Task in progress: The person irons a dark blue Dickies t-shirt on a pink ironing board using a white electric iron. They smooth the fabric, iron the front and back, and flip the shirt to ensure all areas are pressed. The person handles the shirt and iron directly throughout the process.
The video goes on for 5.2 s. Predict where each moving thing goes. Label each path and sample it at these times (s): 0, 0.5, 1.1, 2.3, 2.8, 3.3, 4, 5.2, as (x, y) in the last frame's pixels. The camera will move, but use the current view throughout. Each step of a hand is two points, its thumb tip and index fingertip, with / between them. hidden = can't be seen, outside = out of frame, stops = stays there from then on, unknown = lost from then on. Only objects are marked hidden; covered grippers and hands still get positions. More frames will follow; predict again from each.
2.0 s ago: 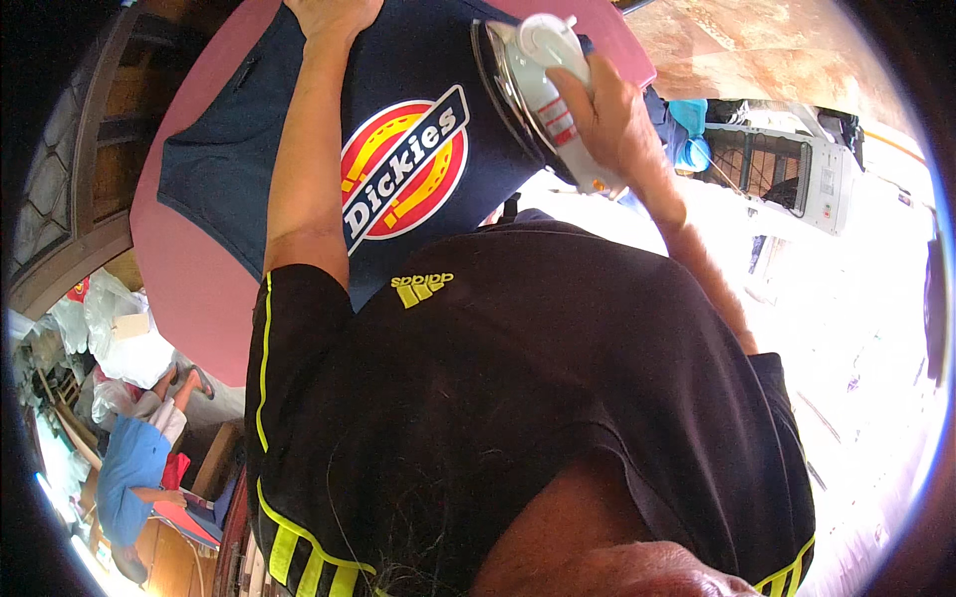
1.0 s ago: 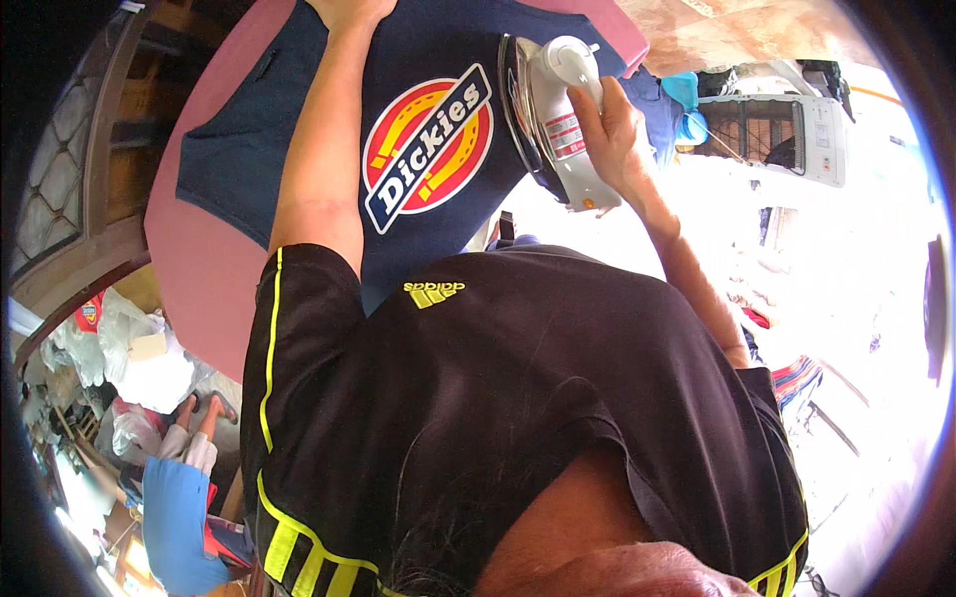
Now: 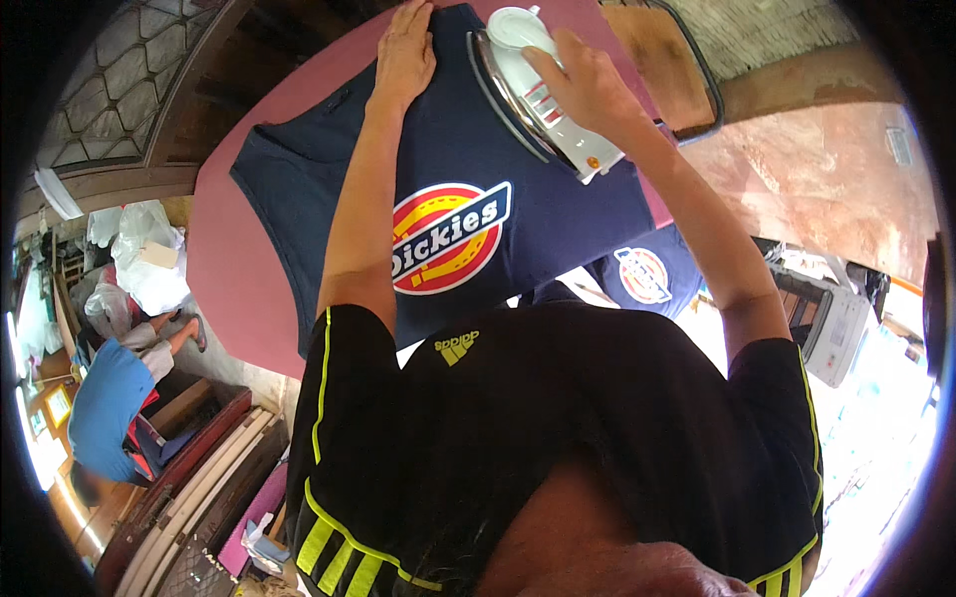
white electric iron: (541, 96) (509, 58) (529, 86) (435, 130) (404, 151) (324, 153) (295, 154) (305, 159)
dark blue Dickies tank top: (442, 188) (459, 190) (451, 186) (447, 205) (445, 203) (457, 181) (455, 188) (420, 212)
left hand: (425, 36)/(427, 7) (416, 25)/(411, 16) (410, 21)/(409, 15) (253, 133)/(248, 132) (257, 130)/(256, 138) (254, 129)/(251, 128) (249, 153)/(249, 148) (306, 325)/(307, 345)
right hand: (524, 55)/(546, 48) (484, 5)/(512, 5) (518, 57)/(528, 43) (428, 114)/(421, 86) (380, 140)/(385, 107) (271, 136)/(288, 106) (240, 132)/(267, 107) (243, 175)/(250, 152)

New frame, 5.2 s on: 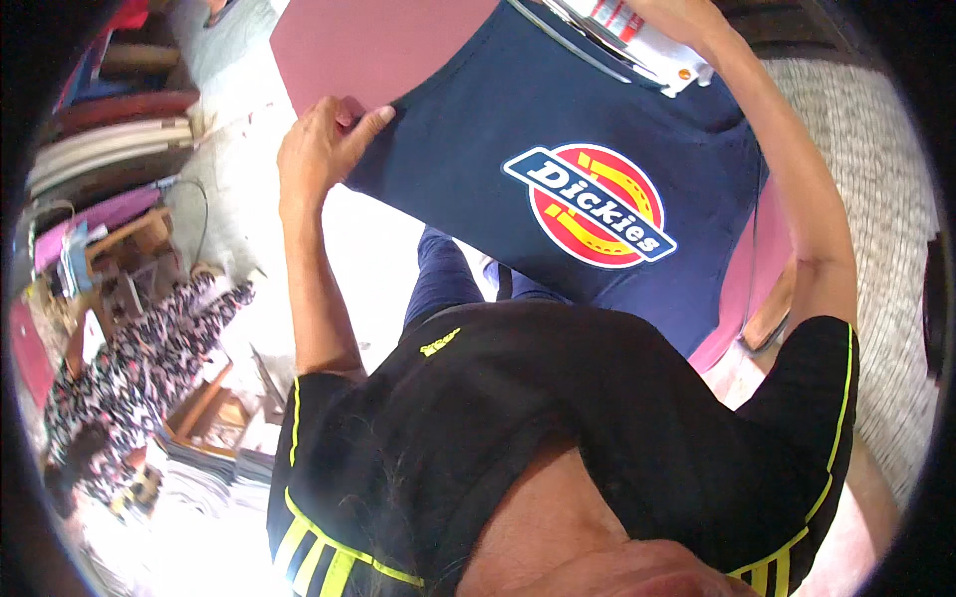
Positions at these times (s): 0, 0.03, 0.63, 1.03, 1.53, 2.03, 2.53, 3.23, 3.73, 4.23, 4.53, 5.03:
white electric iron: (620, 33) (617, 32) (437, 126) (384, 136) (869, 127) (735, 115) (709, 85) (684, 122) (663, 114) (655, 115) (628, 73) (595, 0)
dark blue Dickies tank top: (575, 158) (573, 159) (588, 159) (597, 157) (597, 157) (597, 157) (597, 157) (595, 173) (592, 177) (590, 180) (589, 172) (586, 162)
left hand: (381, 110)/(346, 125) (376, 116)/(346, 131) (330, 133)/(324, 125) (278, 195)/(276, 181) (575, 59)/(573, 25) outside outside outside outside outside outside outside
right hand: outside outside (446, 116)/(440, 79) (355, 123)/(369, 82) unknown

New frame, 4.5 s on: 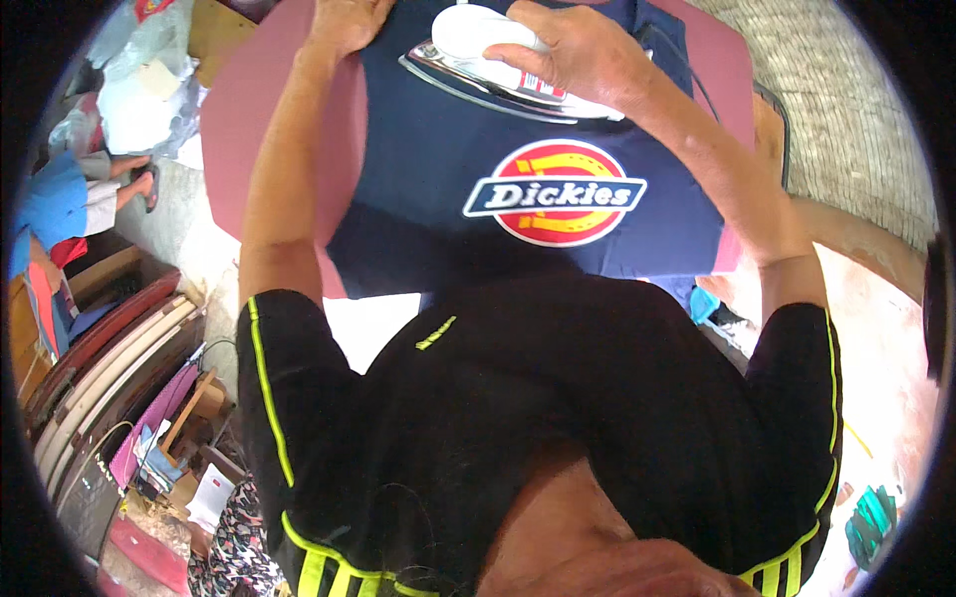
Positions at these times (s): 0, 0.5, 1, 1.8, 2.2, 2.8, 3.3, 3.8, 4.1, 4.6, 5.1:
white electric iron: (508, 69) (441, 15) (748, 152) (693, 157) (684, 144) (683, 140) (687, 144) (690, 131) (699, 122) (683, 68) (697, 134)
left hand: outside outside (558, 97)/(557, 54) (596, 176)/(565, 94) (595, 173)/(567, 90) (574, 131)/(568, 83) (576, 135)/(567, 83) (574, 139)/(567, 85) (574, 140)/(568, 86) (574, 138)/(568, 86) (577, 127)/(570, 82)
right hand: (495, 51)/(524, 27) outside (772, 115)/(772, 107) (709, 152)/(710, 133) (699, 140)/(699, 113) (694, 126)/(695, 105) (701, 129)/(699, 107) (705, 114)/(707, 92) (716, 97)/(723, 76) (701, 18)/(707, 26) (709, 103)/(712, 92)

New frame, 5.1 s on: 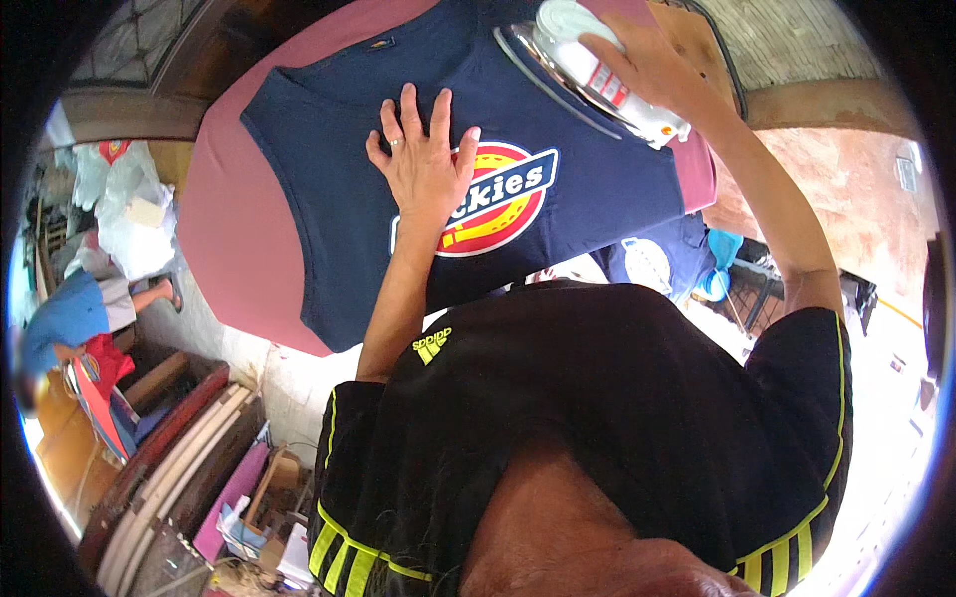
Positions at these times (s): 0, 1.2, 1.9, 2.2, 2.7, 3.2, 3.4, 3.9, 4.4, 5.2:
white electric iron: (595, 78) (613, 75) (522, 36) (638, 127) (687, 221) (665, 158) (602, 86) (578, 80) (591, 61) (623, 82)
left hand: (473, 132)/(445, 94) (465, 132)/(438, 96) (470, 137)/(444, 98) (469, 132)/(442, 95) (461, 139)/(436, 105) (438, 131)/(416, 106) (438, 25)/(427, 7) outside outside outside
right hand: (586, 40)/(592, 27) (611, 36)/(620, 32) outside (636, 100)/(641, 79) (703, 216)/(714, 205) (684, 125)/(681, 119) (601, 40)/(607, 34) (585, 42)/(593, 32) (603, 20)/(612, 14) (626, 44)/(629, 34)

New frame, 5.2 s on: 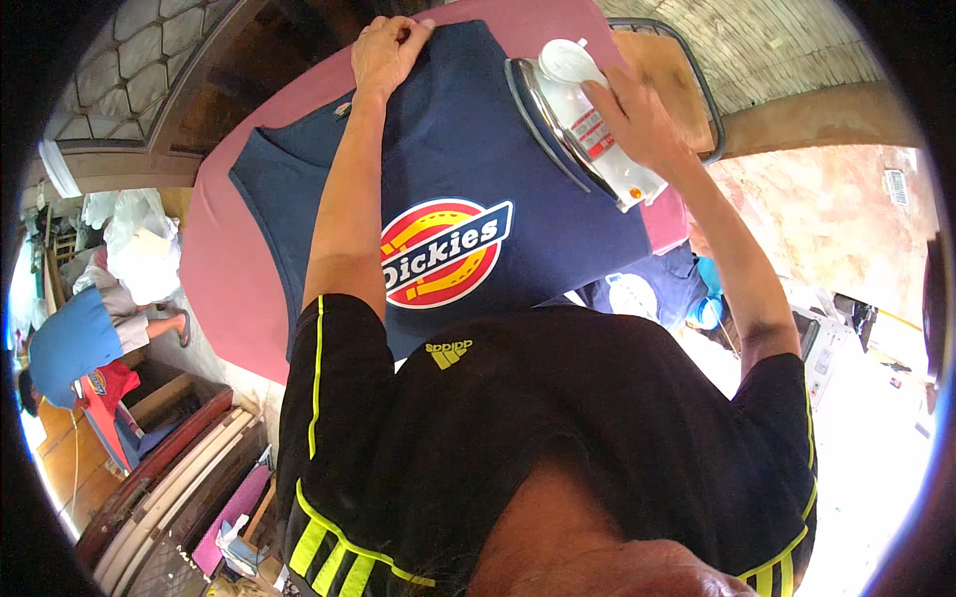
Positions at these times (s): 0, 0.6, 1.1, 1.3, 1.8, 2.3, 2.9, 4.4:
white electric iron: (583, 125) (551, 73) (522, 60) (525, 80) (342, 166) (287, 158) (332, 147) (687, 104)
dark blue Dickies tank top: (439, 197) (439, 204) (424, 205) (428, 212) (429, 214) (431, 212) (438, 210) (428, 206)
left hand: (425, 31)/(412, 27) (431, 36)/(413, 34) (321, 72)/(319, 57) (263, 151)/(245, 137) (259, 130)/(255, 130) (237, 164)/(240, 163) (240, 155)/(240, 153) (287, 346)/(271, 352)
right hand: (582, 85)/(588, 73) (541, 37)/(547, 20) (498, 13)/(510, 8) (508, 43)/(511, 35) (312, 157)/(319, 131) (233, 130)/(261, 108) (272, 127)/(296, 103) (680, 111)/(698, 88)

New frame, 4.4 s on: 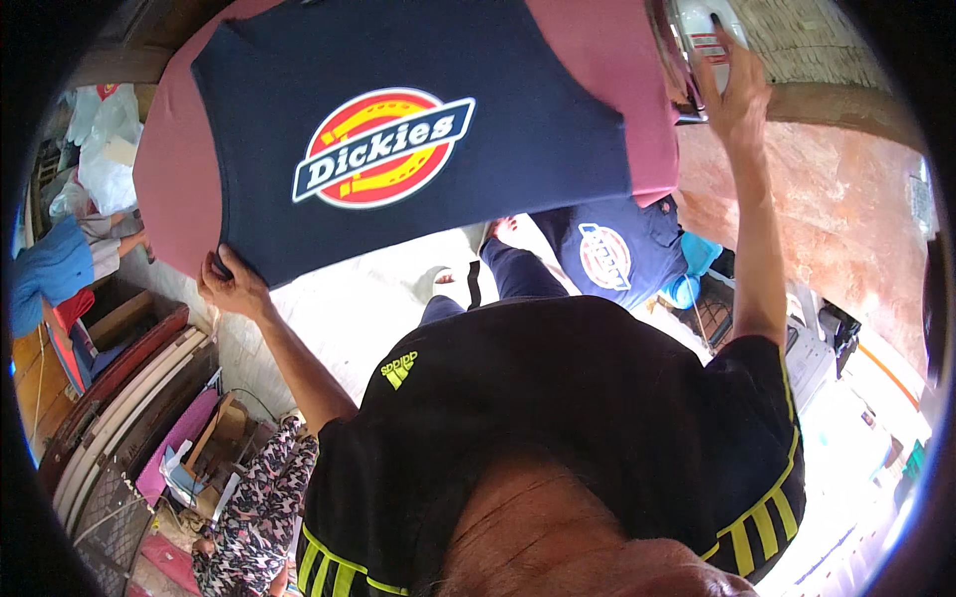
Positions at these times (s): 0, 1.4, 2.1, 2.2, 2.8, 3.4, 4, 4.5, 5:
white electric iron: (699, 48) hidden hidden hidden hidden hidden hidden (720, 72) (720, 72)
dark blue Dickies tank top: (397, 119) (492, 317) (637, 329) (652, 318) (604, 243) stops
left hand: (222, 250)/(207, 257) (254, 348)/(244, 335) (558, 184)/(553, 171) (577, 174)/(570, 160) (499, 180)/(493, 175) (508, 190)/(500, 177) (582, 306)/(600, 287) (567, 336)/(577, 317) (359, 261)/(359, 258)
right hand: (690, 52)/(714, 37) (674, 352)/(683, 342) (726, 390)/(729, 384) (734, 389)/(736, 383) (614, 338)/(614, 336) (605, 341)/(613, 336) (667, 241)/(679, 237) (591, 181)/(600, 166) (436, 279)/(412, 256)

